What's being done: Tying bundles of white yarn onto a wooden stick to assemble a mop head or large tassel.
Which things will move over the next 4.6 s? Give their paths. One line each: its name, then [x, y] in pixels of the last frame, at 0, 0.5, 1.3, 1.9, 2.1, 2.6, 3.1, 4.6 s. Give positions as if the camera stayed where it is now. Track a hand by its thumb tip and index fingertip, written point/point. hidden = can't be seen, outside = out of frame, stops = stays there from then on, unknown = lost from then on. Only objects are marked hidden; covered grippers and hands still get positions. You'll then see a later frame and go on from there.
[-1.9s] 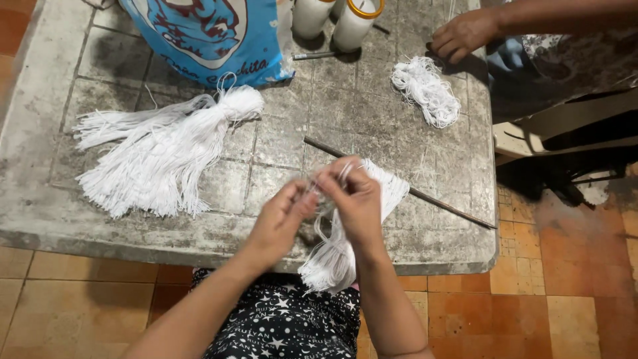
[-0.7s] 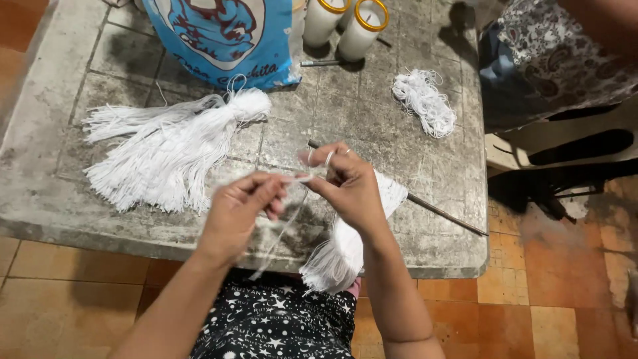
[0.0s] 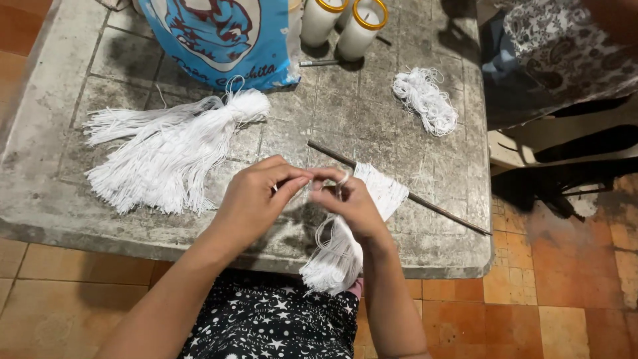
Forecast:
small bunch of white yarn strands: [321, 183] [317, 193] [334, 188] [331, 190] [331, 191] [322, 196] [323, 194] [303, 195]
left hand: [303, 180]/[307, 180] [309, 210]/[312, 214] [330, 219]/[319, 207] [327, 199]/[325, 194] [317, 190]/[318, 192] [298, 178]/[301, 189] [292, 177]/[299, 189] [251, 157]/[250, 146]
right hand: [309, 199]/[308, 175] [295, 190]/[299, 182] [322, 184]/[326, 179] [314, 198]/[319, 192] [328, 190]/[327, 195] [322, 197]/[320, 198] [326, 190]/[323, 195] [310, 155]/[298, 164]

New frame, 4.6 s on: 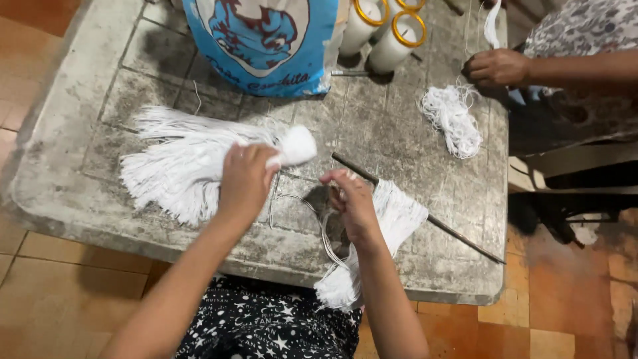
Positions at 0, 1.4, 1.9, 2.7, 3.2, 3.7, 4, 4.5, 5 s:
small bunch of white yarn strands: [327, 211] [391, 222] [379, 215] [353, 196] [348, 196] [369, 199] [356, 216] [363, 212] [346, 223]
left hand: [277, 167]/[276, 155] [361, 215]/[380, 198] [316, 205]/[324, 210] [285, 190]/[280, 184] [268, 187]/[260, 188] [276, 183]/[270, 185] [325, 198]/[322, 197] [322, 197]/[327, 186] [300, 253]/[295, 242]
right hand: [338, 172]/[325, 179] [351, 228]/[367, 216] [396, 195]/[400, 192] [417, 194]/[420, 202] [414, 195]/[415, 199] [374, 198]/[399, 192] [321, 224]/[325, 221] [348, 208]/[348, 208] [336, 216]/[340, 214]

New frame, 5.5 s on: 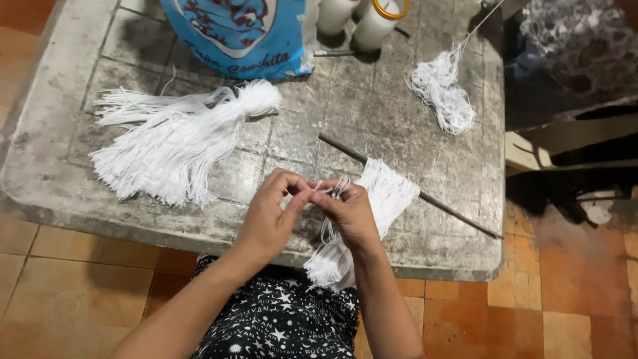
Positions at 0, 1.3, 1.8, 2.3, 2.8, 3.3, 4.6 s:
small bunch of white yarn strands: [329, 188] [329, 193] [326, 196] [346, 182] [344, 179] [330, 174] [342, 190]
left hand: [308, 193]/[305, 198] [304, 201]/[304, 203] [307, 203]/[306, 207] [264, 195]/[266, 193] [245, 165]/[245, 166] [285, 176]/[294, 171] [343, 197]/[334, 186]
right hand: [302, 192]/[307, 184] [309, 199]/[309, 196] [309, 200]/[306, 194] [406, 163]/[404, 165] [371, 176]/[369, 176] [303, 191]/[315, 169] [325, 184]/[334, 177]

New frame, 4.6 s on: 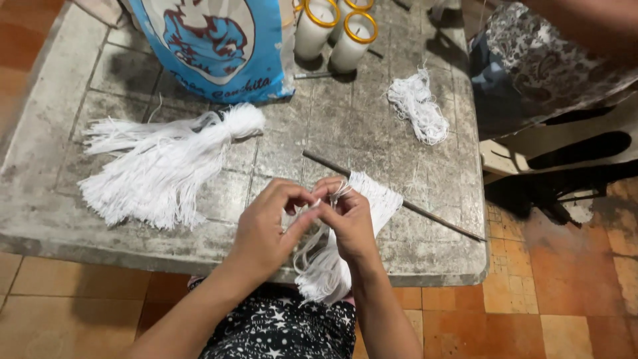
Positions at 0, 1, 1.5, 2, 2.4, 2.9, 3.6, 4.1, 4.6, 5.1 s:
left hand: [321, 211]/[312, 202] [304, 203]/[306, 200] [294, 194]/[296, 202] [296, 200]/[298, 204] [305, 201]/[304, 197] [293, 193]/[296, 202] [285, 184]/[294, 197] [293, 190]/[297, 206] [297, 201]/[292, 217] [294, 202]/[289, 201]
right hand: [305, 201]/[313, 194] [314, 204]/[314, 206] [315, 200]/[311, 207] [307, 206]/[311, 203] [310, 207]/[313, 204] [310, 209]/[308, 207] [315, 208]/[313, 206] [304, 200]/[305, 198] [302, 201]/[309, 198] [305, 205]/[309, 206]

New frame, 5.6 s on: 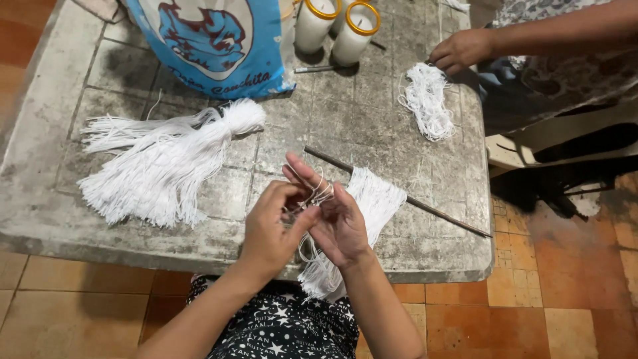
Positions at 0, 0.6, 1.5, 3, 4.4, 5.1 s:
large bundle of white yarn: [175, 160] [175, 160] [175, 160] [161, 154] [163, 158] [170, 158]
small bunch of white yarn strands: [317, 197] [320, 203] [283, 228] [258, 135] [260, 132] [270, 126]
left hand: [296, 202]/[300, 197] [307, 214]/[304, 217] [277, 191]/[281, 170] [228, 140]/[215, 120] [230, 145]/[220, 123] [240, 145]/[230, 128]
right hand: [340, 182]/[297, 164] [336, 179]/[326, 185] [285, 177]/[272, 191] [243, 117]/[238, 103] [238, 120]/[243, 114] [250, 114]/[254, 110]

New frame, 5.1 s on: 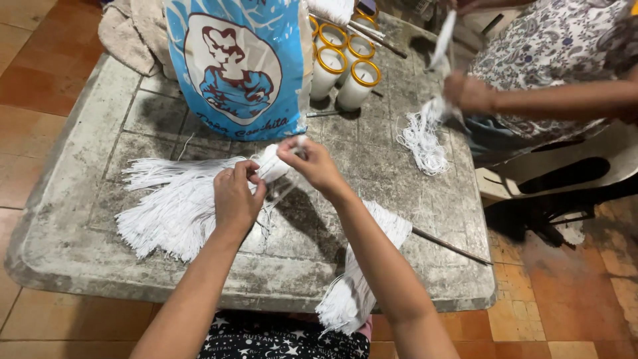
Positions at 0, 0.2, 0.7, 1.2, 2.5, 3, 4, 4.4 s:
small bunch of white yarn strands: [294, 168] [357, 173] [381, 206] [359, 226] [300, 223] [296, 224] [340, 209] [360, 198]
left hand: [261, 185]/[254, 170] [259, 181]/[257, 170] [350, 207]/[363, 201] [251, 232]/[253, 223] [272, 246]/[272, 230] [273, 237]/[271, 221] [310, 213]/[328, 219] [249, 205]/[259, 209]
right hand: [278, 158]/[279, 154] [323, 186]/[325, 184] [354, 193]/[363, 191] [384, 206]/[394, 203] [279, 236]/[287, 226] [274, 241]/[281, 227] [318, 193]/[334, 192] [378, 187]/[394, 196]

